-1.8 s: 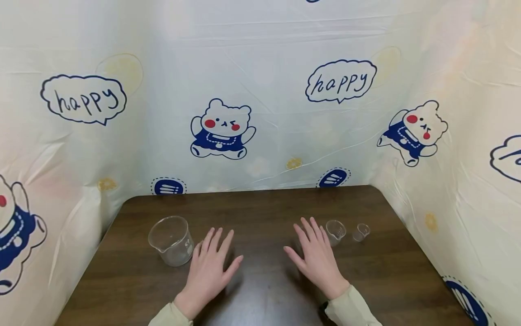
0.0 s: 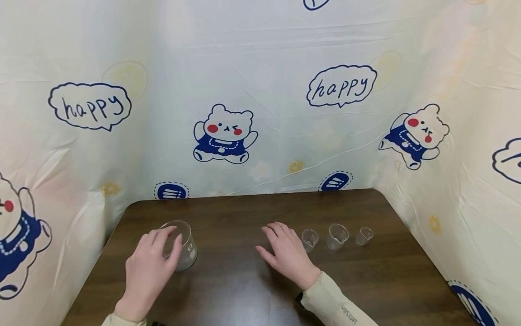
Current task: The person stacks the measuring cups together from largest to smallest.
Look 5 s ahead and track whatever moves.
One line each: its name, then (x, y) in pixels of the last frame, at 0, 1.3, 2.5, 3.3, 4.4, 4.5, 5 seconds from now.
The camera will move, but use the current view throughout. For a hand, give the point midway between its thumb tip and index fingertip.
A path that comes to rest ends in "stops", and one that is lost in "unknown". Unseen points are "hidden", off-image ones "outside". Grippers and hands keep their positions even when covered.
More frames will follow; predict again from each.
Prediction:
large glass beaker: (178, 245) (178, 245) (178, 245) (179, 244) (189, 245) (192, 244) (202, 244)
left hand: (169, 235) (141, 249) (156, 247) (160, 243) (171, 243) (173, 242) (184, 242)
right hand: (252, 239) (216, 239) (185, 243) (179, 246) (188, 243) (190, 243) (201, 242)

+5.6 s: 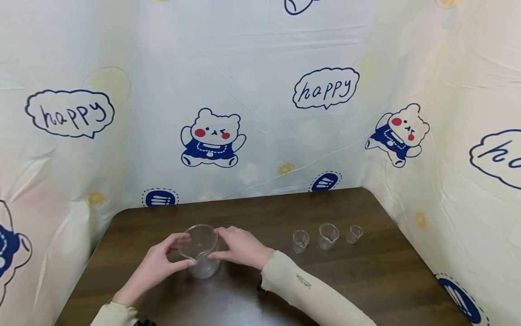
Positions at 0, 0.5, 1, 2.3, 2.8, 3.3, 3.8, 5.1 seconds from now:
large glass beaker: (201, 250) (212, 248) (224, 245) (247, 248) (249, 247) (249, 247) (249, 247) (251, 252)
left hand: (185, 248) (198, 247) (210, 244) (232, 246) (235, 246) (237, 245) (240, 245) (244, 250)
right hand: (201, 247) (213, 246) (226, 241) (249, 243) (251, 243) (251, 242) (251, 241) (254, 246)

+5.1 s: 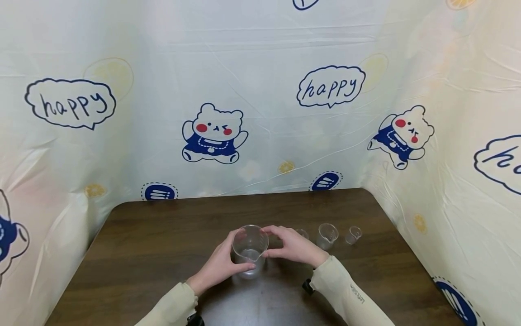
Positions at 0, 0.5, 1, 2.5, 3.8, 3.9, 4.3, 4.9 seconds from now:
right hand: (253, 244) (259, 242) (286, 232) (324, 236) (320, 236) stops

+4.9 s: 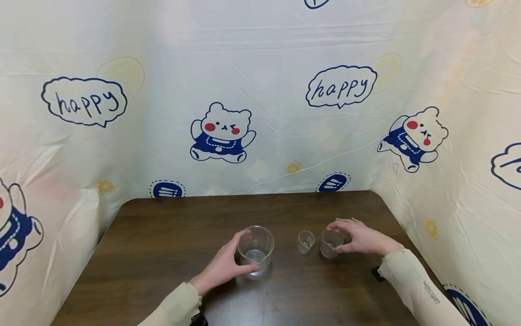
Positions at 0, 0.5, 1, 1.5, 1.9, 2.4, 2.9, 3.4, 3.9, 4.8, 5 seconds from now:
medium glass beaker: (331, 243) (325, 242) (318, 240) (304, 240) (291, 235) (277, 231) (263, 234) (257, 242) (255, 245) (254, 249) (253, 249)
right hand: (325, 241) (319, 240) (313, 238) (298, 237) (284, 234) (268, 229) (256, 231) (250, 239) (248, 244) (246, 248) (246, 248)

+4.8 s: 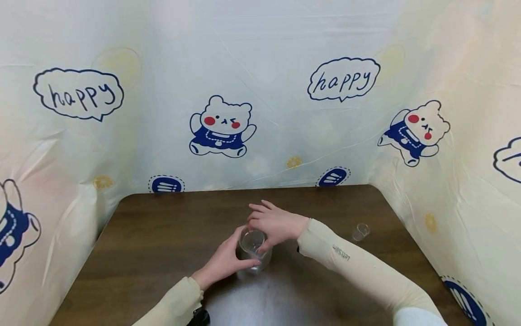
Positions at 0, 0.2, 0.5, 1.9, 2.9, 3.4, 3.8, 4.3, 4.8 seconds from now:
right hand: (247, 243) (247, 244) (247, 244) (245, 246) (249, 242) (250, 236) (264, 229) (286, 225) (297, 227)

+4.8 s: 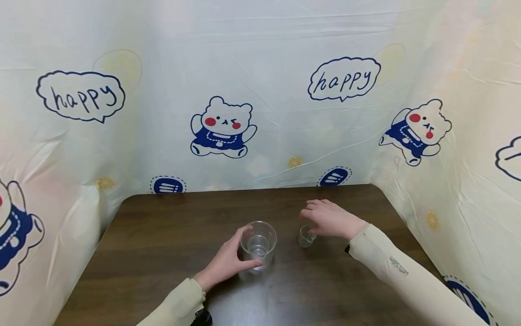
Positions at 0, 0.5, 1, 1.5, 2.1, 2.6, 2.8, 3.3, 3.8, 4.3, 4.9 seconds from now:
right hand: (298, 227) (305, 229) (305, 232) (303, 235) (301, 236) (301, 237) (303, 238) (303, 237) (301, 237) (300, 236) (296, 232)

